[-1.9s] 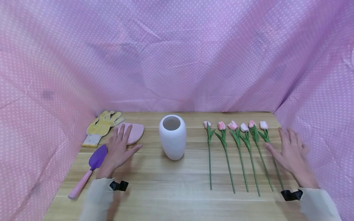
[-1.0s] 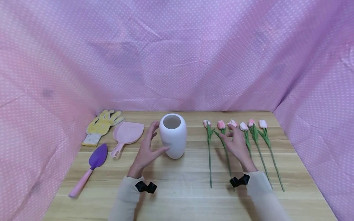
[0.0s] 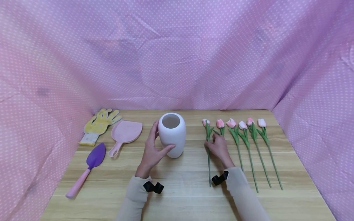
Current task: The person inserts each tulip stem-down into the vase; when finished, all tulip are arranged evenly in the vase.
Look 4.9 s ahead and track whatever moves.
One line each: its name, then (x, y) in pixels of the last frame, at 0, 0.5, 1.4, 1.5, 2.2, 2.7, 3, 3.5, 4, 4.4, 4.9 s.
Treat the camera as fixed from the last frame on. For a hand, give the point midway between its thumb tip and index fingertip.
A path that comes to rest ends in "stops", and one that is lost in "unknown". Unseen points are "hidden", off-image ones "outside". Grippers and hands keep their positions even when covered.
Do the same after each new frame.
pink tulip: (208, 144) (208, 144) (209, 144) (209, 143) (212, 140) (214, 134) (216, 127) (219, 117) (223, 108) (224, 92) (220, 78)
right hand: (208, 143) (207, 145) (207, 143) (207, 143) (210, 137) (213, 130) (214, 123) (219, 113) (220, 103) (222, 86) (218, 70)

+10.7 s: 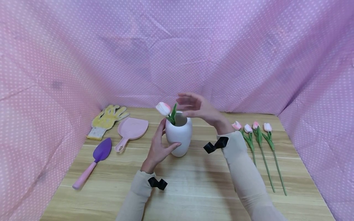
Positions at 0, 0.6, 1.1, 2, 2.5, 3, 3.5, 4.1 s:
pink tulip: (225, 126) (225, 126) (225, 126) (225, 126) (225, 126) (229, 148) stops
right hand: (179, 105) (212, 102) (235, 108) (235, 137) (230, 146) stops

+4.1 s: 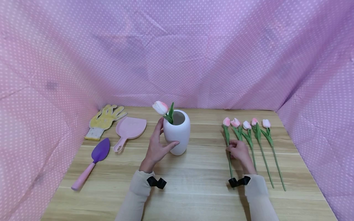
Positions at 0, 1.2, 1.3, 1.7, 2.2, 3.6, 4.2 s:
pink tulip: (228, 146) (234, 138) (235, 137) (243, 130) (253, 120) (258, 105) (245, 100)
right hand: (228, 146) (234, 134) (236, 133) (241, 127) (252, 115) (257, 100) (243, 94)

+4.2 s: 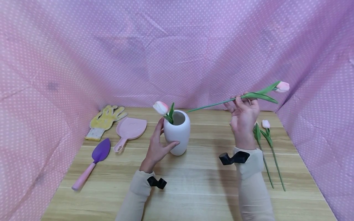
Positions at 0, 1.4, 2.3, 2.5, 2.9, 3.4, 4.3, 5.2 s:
pink tulip: (240, 98) (207, 93) (185, 97) (181, 100) (175, 102) (173, 111) (175, 114) (175, 114)
right hand: (241, 94) (205, 90) (181, 96) (177, 98) (171, 101) (172, 108) (191, 90) (244, 97)

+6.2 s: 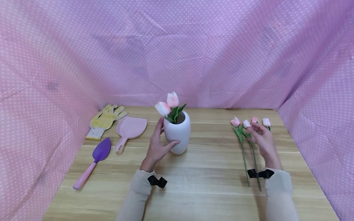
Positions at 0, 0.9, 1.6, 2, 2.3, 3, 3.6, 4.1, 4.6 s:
pink tulip: (242, 143) (242, 143) (242, 144) (242, 144) (242, 144) (242, 143) (243, 141) (244, 138) (245, 136)
right hand: (250, 127) (243, 140) (241, 148) (241, 146) (242, 146) (243, 143) (243, 140) (244, 136) (245, 132)

